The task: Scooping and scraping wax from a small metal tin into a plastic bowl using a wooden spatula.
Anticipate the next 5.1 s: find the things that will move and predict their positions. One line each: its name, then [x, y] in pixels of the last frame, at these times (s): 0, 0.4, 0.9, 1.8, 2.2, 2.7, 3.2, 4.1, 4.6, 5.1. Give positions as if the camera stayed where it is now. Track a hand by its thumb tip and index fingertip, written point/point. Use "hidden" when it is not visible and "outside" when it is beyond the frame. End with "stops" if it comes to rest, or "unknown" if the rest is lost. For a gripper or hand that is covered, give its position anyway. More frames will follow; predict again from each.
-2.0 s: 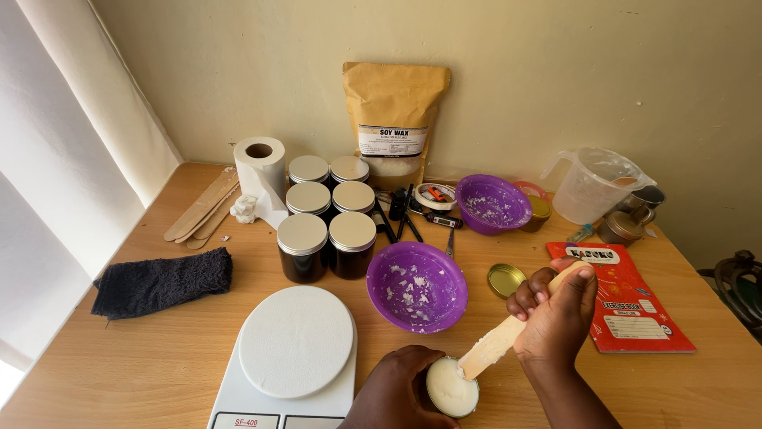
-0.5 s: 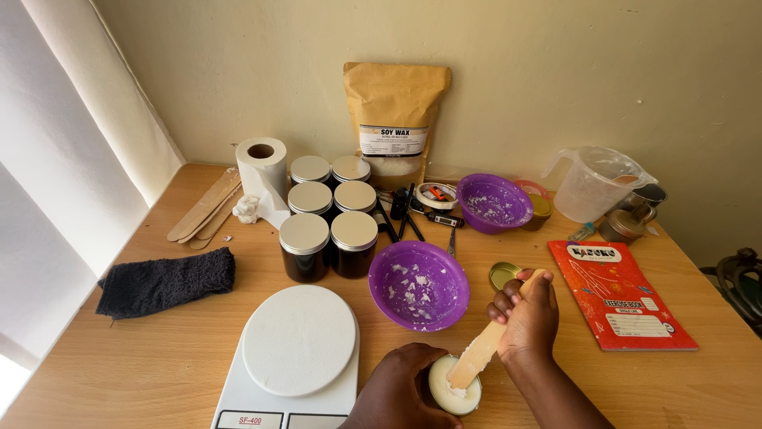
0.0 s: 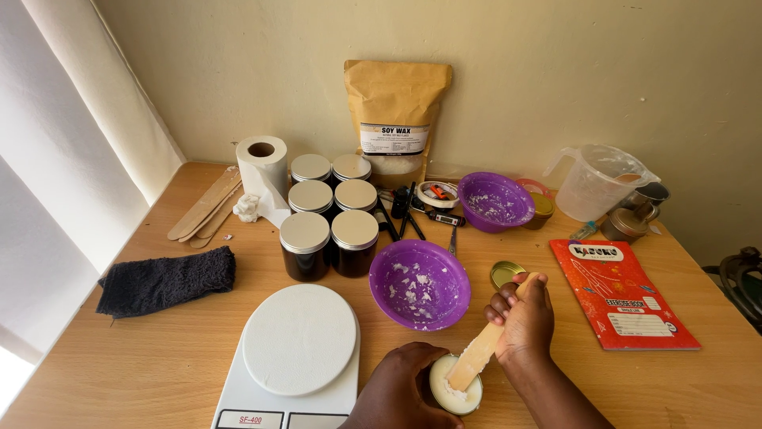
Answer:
wooden spatula with wax on its tip: [493, 334] [478, 345] [528, 320] [511, 322] [502, 323] [491, 328] [529, 322] [532, 311] [519, 334] [520, 335]
left hand: outside/[459, 362] [458, 426]/[446, 348] [456, 421]/[450, 358] [456, 425]/[459, 360] [455, 427]/[458, 357] outside/[458, 357] outside/[442, 343] [449, 419]/[448, 358] [452, 418]/[447, 357] [446, 409]/[449, 350]
right hand: [540, 276]/[518, 282] [526, 278]/[506, 286] [603, 265]/[564, 271] [571, 269]/[545, 277] [559, 270]/[533, 279] [543, 272]/[520, 280] [599, 264]/[562, 273] [575, 266]/[550, 264] [564, 324]/[530, 308] [569, 324]/[524, 316]

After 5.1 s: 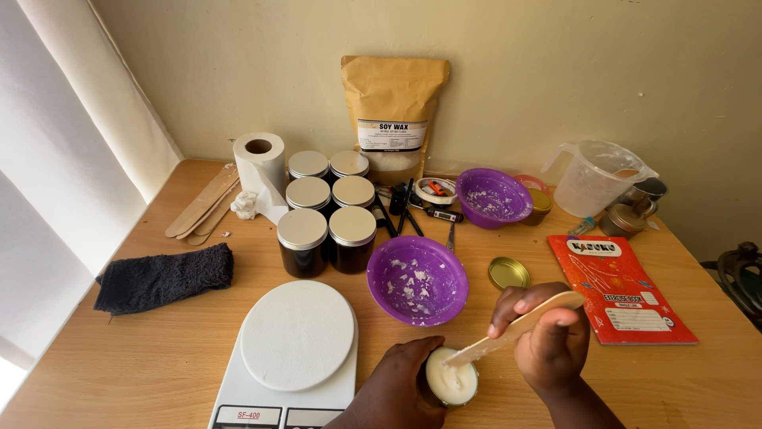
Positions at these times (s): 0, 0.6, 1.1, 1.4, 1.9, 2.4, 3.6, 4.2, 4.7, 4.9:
wooden spatula with wax on its tip: [517, 329] [513, 314] [515, 303] [516, 304] [525, 310] [533, 313] [514, 312] [500, 315] [489, 318] [488, 318]
left hand: [444, 403]/[447, 345] [439, 404]/[437, 335] [449, 411]/[449, 352] [447, 403]/[441, 349] [449, 402]/[452, 353] [450, 409]/[457, 359] stops
right hand: [566, 317]/[521, 310] [576, 259]/[534, 270] [565, 255]/[537, 262] [569, 259]/[536, 267] [593, 260]/[568, 262] [600, 264]/[572, 273] [567, 262]/[551, 267] [549, 262]/[535, 268] [534, 265]/[522, 271] [530, 265]/[520, 271]

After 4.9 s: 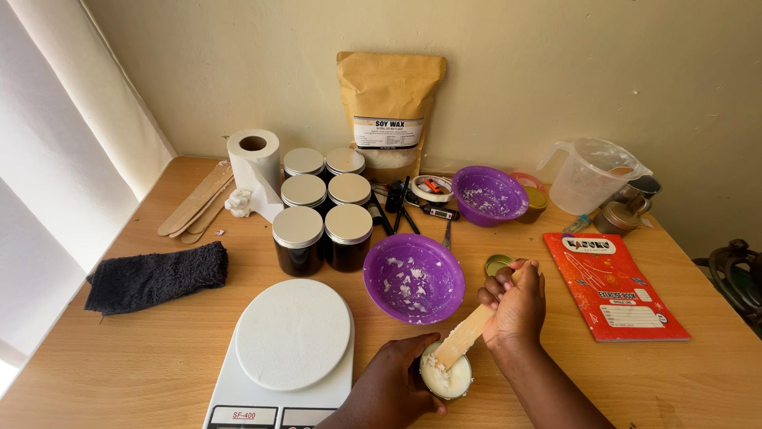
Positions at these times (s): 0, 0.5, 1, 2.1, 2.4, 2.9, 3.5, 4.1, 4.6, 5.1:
wooden spatula with wax on its tip: [485, 316] [481, 317] [480, 316] [528, 311] [515, 309] [501, 311] [507, 312] [536, 307] [517, 309] [506, 312]
left hand: [444, 414]/[452, 358] [442, 415]/[453, 359] [442, 413]/[450, 367] [448, 408]/[445, 348] [448, 410]/[444, 347] [449, 414]/[446, 347] [454, 411]/[430, 343] [452, 401]/[435, 343] [453, 404]/[440, 341] [456, 407]/[447, 345]
right hand: [527, 263]/[516, 269] [522, 265]/[513, 270] [521, 266]/[512, 271] [590, 264]/[567, 271] [573, 258]/[555, 266] [549, 259]/[536, 267] [556, 261]/[544, 269] [592, 257]/[573, 266] [566, 256]/[550, 265] [549, 264]/[539, 270]

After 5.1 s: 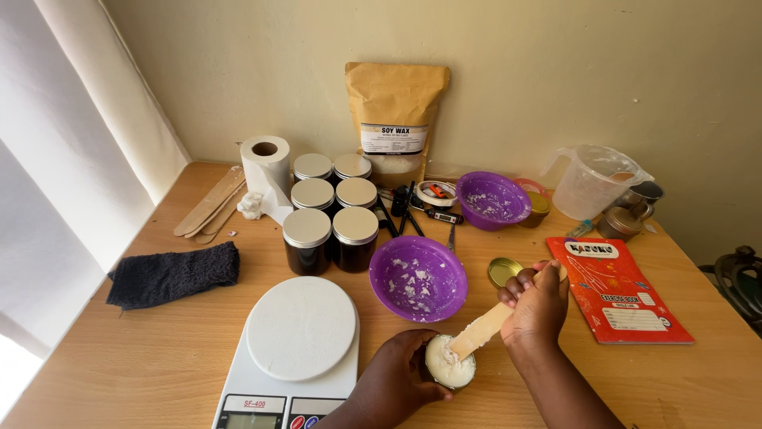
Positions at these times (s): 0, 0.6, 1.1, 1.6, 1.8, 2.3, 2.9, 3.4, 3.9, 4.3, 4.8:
wooden spatula with wax on its tip: [506, 311] [502, 303] [502, 299] [499, 302] [499, 302] [494, 297] [494, 295] [501, 298] [513, 294] [527, 293] [525, 296]
small metal tin of white wax: [449, 362] [439, 349] [438, 349] [441, 348] [445, 346] [436, 348] [436, 348] [442, 359] [440, 352] stops
left hand: [456, 401]/[449, 342] [440, 378]/[433, 327] [443, 382]/[433, 332] [455, 396]/[425, 329] [464, 388]/[429, 328] [455, 385]/[433, 330] [446, 385]/[429, 329] [451, 398]/[450, 342] [450, 387]/[441, 332] stops
right hand: [548, 265]/[538, 270] [547, 262]/[536, 264] [538, 263]/[520, 269] [527, 266]/[511, 273] [528, 268]/[511, 273] [517, 267]/[497, 269] [516, 267]/[504, 260] [529, 265]/[504, 269] [548, 253]/[516, 259] [565, 251]/[539, 254] [561, 258]/[541, 267]

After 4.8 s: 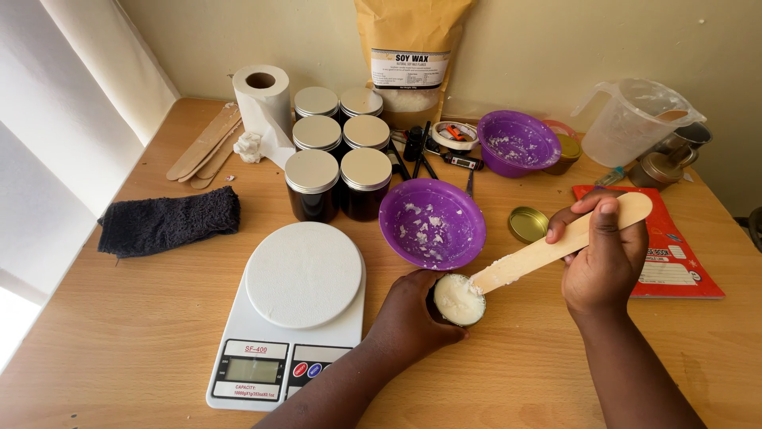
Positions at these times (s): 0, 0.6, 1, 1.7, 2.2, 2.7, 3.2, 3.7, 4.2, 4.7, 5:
wooden spatula with wax on its tip: [560, 244] [549, 246] [538, 249] stops
crumpled white tissue wad: [249, 147] [249, 147] [249, 147] [249, 147] [249, 141] [214, 137] [170, 132] [172, 133] [175, 134] [177, 136] hidden
left hand: [469, 336]/[461, 283] [469, 339]/[463, 283] [471, 338]/[464, 283] [226, 124]/[229, 119] [253, 154]/[246, 154] [225, 148]/[217, 142] [184, 141]/[178, 141] [120, 144]/[118, 122] [121, 95]/[160, 128] [190, 135]/[158, 105] [163, 94]/[207, 124]
right hand: [610, 201]/[581, 212] [607, 195]/[575, 219] [594, 200]/[565, 219] stops

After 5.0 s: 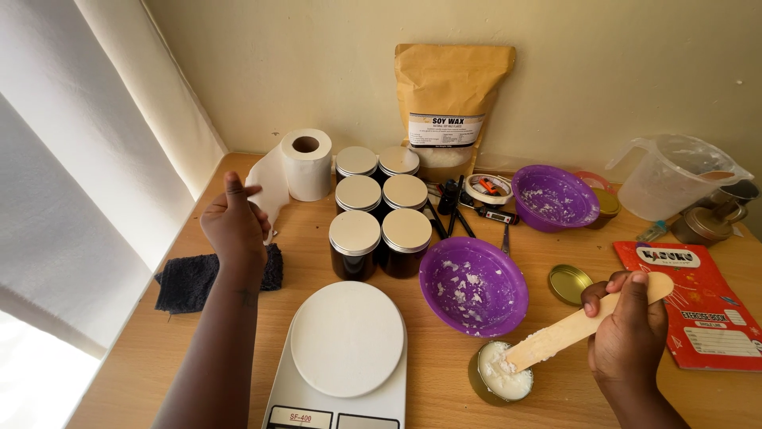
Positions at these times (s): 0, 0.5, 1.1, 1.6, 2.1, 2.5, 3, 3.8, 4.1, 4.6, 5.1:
wooden spatula with wax on its tip: [588, 323] [589, 324] [581, 316] [584, 314] [581, 317] [583, 320] [590, 327] [613, 326] [632, 333] [641, 342] [635, 337]
left hand: [228, 169]/[262, 192] [300, 149]/[293, 126] [351, 139]/[356, 131] [353, 130]/[357, 129] [367, 110]/[372, 119] [468, 248]/[464, 243] [537, 414]/[491, 340] [522, 413]/[496, 351] [529, 412]/[503, 351] [534, 416]/[506, 354] [536, 420]/[505, 354]
right hand: [643, 272]/[615, 293] [644, 273]/[615, 296] [632, 267]/[608, 288] [633, 259]/[608, 284] [631, 268]/[607, 291] [636, 272]/[607, 293] [647, 281]/[611, 298] [692, 277]/[657, 270] [717, 287]/[688, 283] [723, 294]/[687, 297] [708, 286]/[684, 297]

